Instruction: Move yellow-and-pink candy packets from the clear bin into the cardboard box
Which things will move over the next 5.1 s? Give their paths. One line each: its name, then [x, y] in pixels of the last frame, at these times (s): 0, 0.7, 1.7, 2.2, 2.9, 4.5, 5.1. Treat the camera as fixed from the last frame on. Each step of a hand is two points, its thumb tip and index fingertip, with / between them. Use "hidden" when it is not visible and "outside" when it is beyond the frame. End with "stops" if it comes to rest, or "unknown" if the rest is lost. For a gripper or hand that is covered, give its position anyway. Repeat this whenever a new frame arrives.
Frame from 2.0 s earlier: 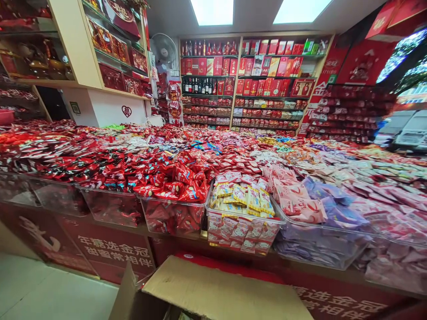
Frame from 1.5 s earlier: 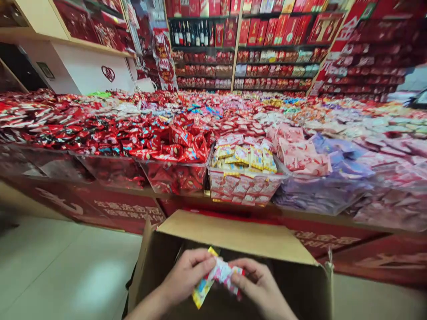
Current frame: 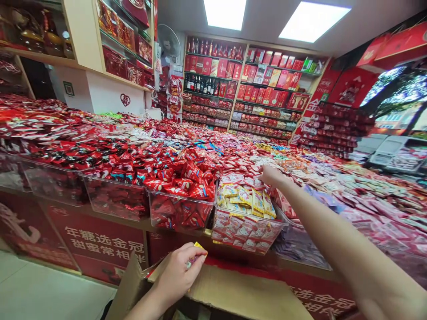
yellow-and-pink candy packet: [197, 249] [215, 250] [225, 256] [226, 262] [253, 168] hidden hidden
left hand: [206, 256]/[210, 258] [214, 241]/[209, 222] [226, 263]/[224, 259] [224, 271]/[223, 249] [220, 258]/[220, 256] stops
right hand: [260, 179]/[259, 174] [224, 258]/[222, 246] [230, 260]/[230, 248] [233, 259]/[231, 257] [253, 175]/[256, 162] [226, 288]/[221, 292] unknown

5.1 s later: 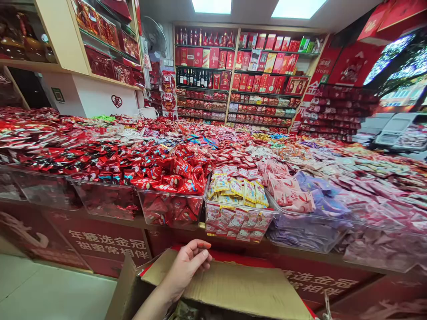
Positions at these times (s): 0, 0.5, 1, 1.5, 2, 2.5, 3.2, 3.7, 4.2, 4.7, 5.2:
yellow-and-pink candy packet: hidden [243, 284] [228, 272] [224, 272] [224, 271] [214, 254] [212, 253] [211, 259] [190, 279] [197, 283] [192, 272]
yellow-and-pink candy packet: hidden hidden hidden hidden hidden hidden [236, 186] [236, 181] [211, 248] [220, 268] [209, 257]
left hand: [210, 251]/[211, 248] [211, 250]/[219, 253] [222, 270]/[220, 261] [223, 273]/[225, 262] [221, 277]/[224, 259] [217, 260]/[220, 251] [215, 256]/[216, 251] [214, 263]/[212, 252] [206, 254]/[214, 264] [218, 263]/[220, 257] [210, 249]/[207, 250]

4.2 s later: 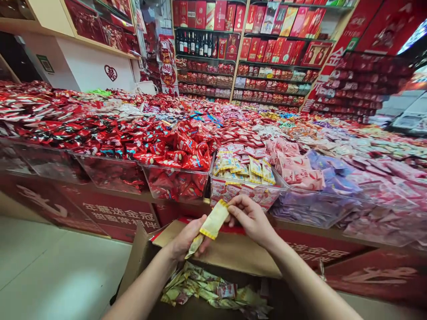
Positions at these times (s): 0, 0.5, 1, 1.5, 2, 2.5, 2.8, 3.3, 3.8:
yellow-and-pink candy packet: [195, 245] [201, 249] [196, 240] [192, 237] [188, 231] [218, 230] [221, 231] [214, 234] [264, 171]
yellow-and-pink candy packet: [215, 220] [223, 237] [213, 227] [252, 162] [239, 168] hidden hidden hidden hidden
left hand: [210, 225]/[217, 234] [221, 233]/[222, 228] [213, 221]/[210, 222] [201, 212]/[209, 222] [194, 214]/[203, 215] [217, 228]/[215, 216] [223, 234]/[219, 227] [212, 224]/[210, 228] [213, 224]/[210, 229]
right hand: [231, 207]/[231, 208] [216, 228]/[214, 225] [231, 240]/[217, 229] [253, 170]/[248, 167] [241, 166]/[241, 167] [220, 227]/[218, 229] [228, 230]/[226, 226] [222, 247]/[215, 238] [266, 160]/[263, 161]

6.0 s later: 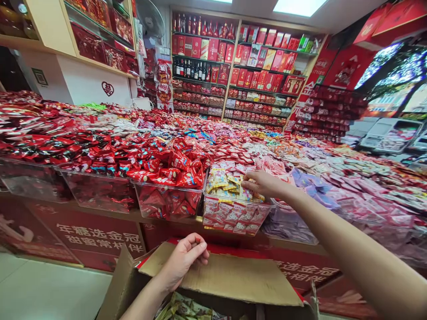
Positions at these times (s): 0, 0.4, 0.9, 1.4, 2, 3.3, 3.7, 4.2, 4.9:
yellow-and-pink candy packet: [246, 189] [252, 167] [233, 177] [232, 178] [233, 178] hidden hidden hidden hidden
left hand: [207, 244]/[204, 248] [207, 243]/[204, 248] [207, 243]/[203, 248] [207, 242]/[204, 248] [208, 243]/[204, 248] [208, 243]/[206, 246] [209, 243]/[205, 247] [236, 208]/[251, 203] [235, 202]/[237, 201]
right hand: [242, 184]/[245, 187] [251, 160]/[253, 164] [232, 170]/[231, 173] [232, 169]/[232, 173] [229, 170]/[225, 166] outside outside outside outside

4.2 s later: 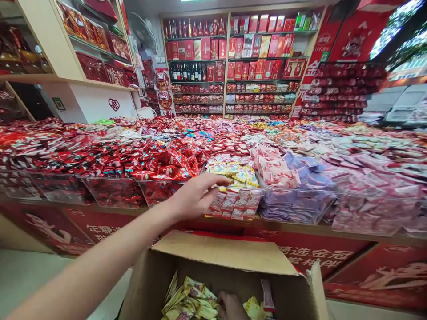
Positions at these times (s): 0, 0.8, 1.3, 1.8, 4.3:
left hand: [218, 193]/[231, 187] [224, 190]/[228, 189] [224, 190]/[229, 187] [224, 191]/[230, 193] [225, 192]/[240, 190]

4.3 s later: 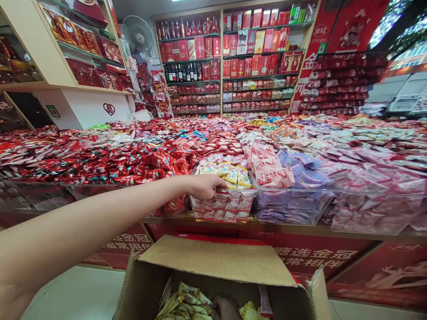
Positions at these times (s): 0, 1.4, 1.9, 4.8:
left hand: [213, 195]/[231, 193] [225, 199]/[237, 192] [236, 196]/[250, 190] [210, 181]/[217, 162]

